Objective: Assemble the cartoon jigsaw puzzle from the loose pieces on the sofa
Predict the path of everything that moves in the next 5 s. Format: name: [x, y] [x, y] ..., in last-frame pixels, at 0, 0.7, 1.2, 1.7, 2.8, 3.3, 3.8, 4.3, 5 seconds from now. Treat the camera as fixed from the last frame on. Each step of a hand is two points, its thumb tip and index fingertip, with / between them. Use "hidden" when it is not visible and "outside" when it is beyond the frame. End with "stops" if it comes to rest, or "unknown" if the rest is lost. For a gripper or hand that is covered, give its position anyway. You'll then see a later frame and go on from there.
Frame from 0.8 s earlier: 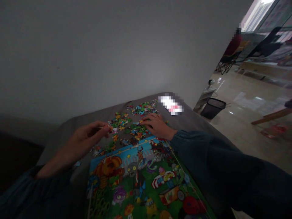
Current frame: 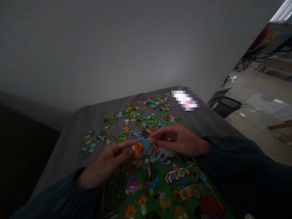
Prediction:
orange and white puzzle piece: [138, 148] [147, 156] [147, 157] [116, 137] hidden hidden hidden hidden hidden
orange and dark red puzzle piece: [154, 145] [153, 150] [153, 150] [155, 149] [152, 151] [154, 148] [153, 150] [153, 159] [150, 162]
left hand: [138, 149]/[142, 141] [147, 157]/[152, 153] [147, 157]/[151, 152] [119, 140]/[119, 139] [123, 147]/[121, 142] [121, 148]/[118, 141] [117, 147]/[115, 139] [125, 154]/[121, 141] [134, 161]/[129, 142]
right hand: [157, 144]/[149, 138] [155, 154]/[149, 141] [155, 154]/[147, 144] [156, 155]/[152, 149] [155, 155]/[151, 152] [155, 154]/[147, 144] [154, 155]/[148, 145] [155, 160]/[144, 157] [153, 165]/[141, 161]

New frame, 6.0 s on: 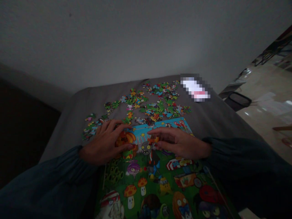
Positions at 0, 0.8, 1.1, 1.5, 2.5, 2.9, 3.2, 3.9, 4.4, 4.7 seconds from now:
orange and dark red puzzle piece: [153, 141] [153, 141] [152, 142] [153, 139] [132, 142] [133, 143] [133, 143] [131, 141] stops
left hand: [134, 145]/[131, 128] [130, 150]/[132, 130] [130, 153]/[133, 132] [127, 145]/[125, 141] [126, 137]/[129, 137] [126, 138]/[133, 137] [126, 138]/[133, 137] [124, 138]/[131, 136] [126, 141]/[132, 139] [125, 138]/[132, 136]
right hand: [156, 146]/[146, 136] [153, 147]/[147, 139] [152, 145]/[146, 138] [154, 139]/[152, 137] [142, 154]/[134, 148] [142, 154]/[134, 149] [143, 154]/[135, 149] [144, 147]/[138, 142] [143, 150]/[134, 139] [142, 147]/[136, 135]

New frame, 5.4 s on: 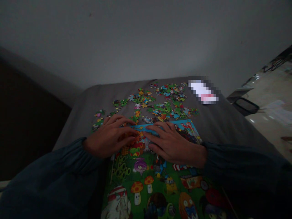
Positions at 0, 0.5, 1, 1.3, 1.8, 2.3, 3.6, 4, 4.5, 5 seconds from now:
orange and yellow puzzle piece: hidden hidden hidden hidden hidden hidden [133, 121] [133, 121] [130, 118] [131, 128]
left hand: [134, 138]/[138, 135] [136, 141]/[138, 136] [132, 138]/[137, 136] [132, 137]/[136, 138] [129, 132]/[133, 132] [131, 133]/[135, 129] [122, 111]/[122, 108] [131, 116]/[129, 112] [132, 118]/[131, 114] [133, 127]/[133, 127]
right hand: [149, 146]/[143, 135] [148, 149]/[141, 137] [149, 148]/[142, 139] [149, 149]/[142, 140] [149, 149]/[142, 142] [149, 150]/[142, 141] [149, 146]/[143, 140] [149, 147]/[144, 143] [149, 147]/[145, 144] [151, 147]/[146, 145]

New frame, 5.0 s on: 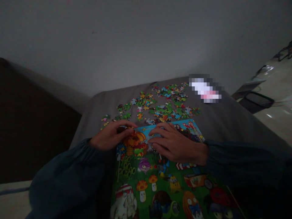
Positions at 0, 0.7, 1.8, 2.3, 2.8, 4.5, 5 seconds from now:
orange and yellow puzzle piece: [135, 130] [136, 138] [134, 135] [133, 133] [123, 122] stops
left hand: [136, 129]/[136, 129] [137, 138]/[136, 138] [136, 139]/[133, 136] [135, 135]/[132, 133] [123, 121]/[123, 120] [122, 121]/[124, 117] [122, 121]/[124, 118]
right hand: [153, 147]/[149, 145] [154, 146]/[150, 146] [152, 157]/[142, 146] [152, 158]/[143, 146] [152, 158]/[142, 145] [183, 111]/[176, 108] [180, 106]/[177, 103]

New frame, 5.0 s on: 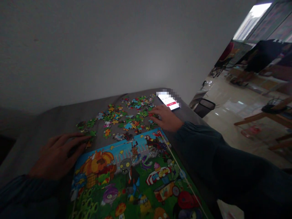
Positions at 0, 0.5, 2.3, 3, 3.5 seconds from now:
orange and yellow puzzle piece: [89, 144] [89, 144] [60, 137] [72, 132] hidden
yellow puzzle piece: [108, 132] [108, 132] [108, 134] [113, 122] hidden
left hand: [84, 144]/[89, 138] [85, 144]/[89, 138] [57, 134]/[66, 130] [72, 135]/[73, 127] [91, 144]/[104, 149]
right hand: [150, 119]/[147, 116] [151, 118]/[150, 119] [109, 138]/[107, 133] [112, 127]/[113, 121] [97, 150]/[100, 146]

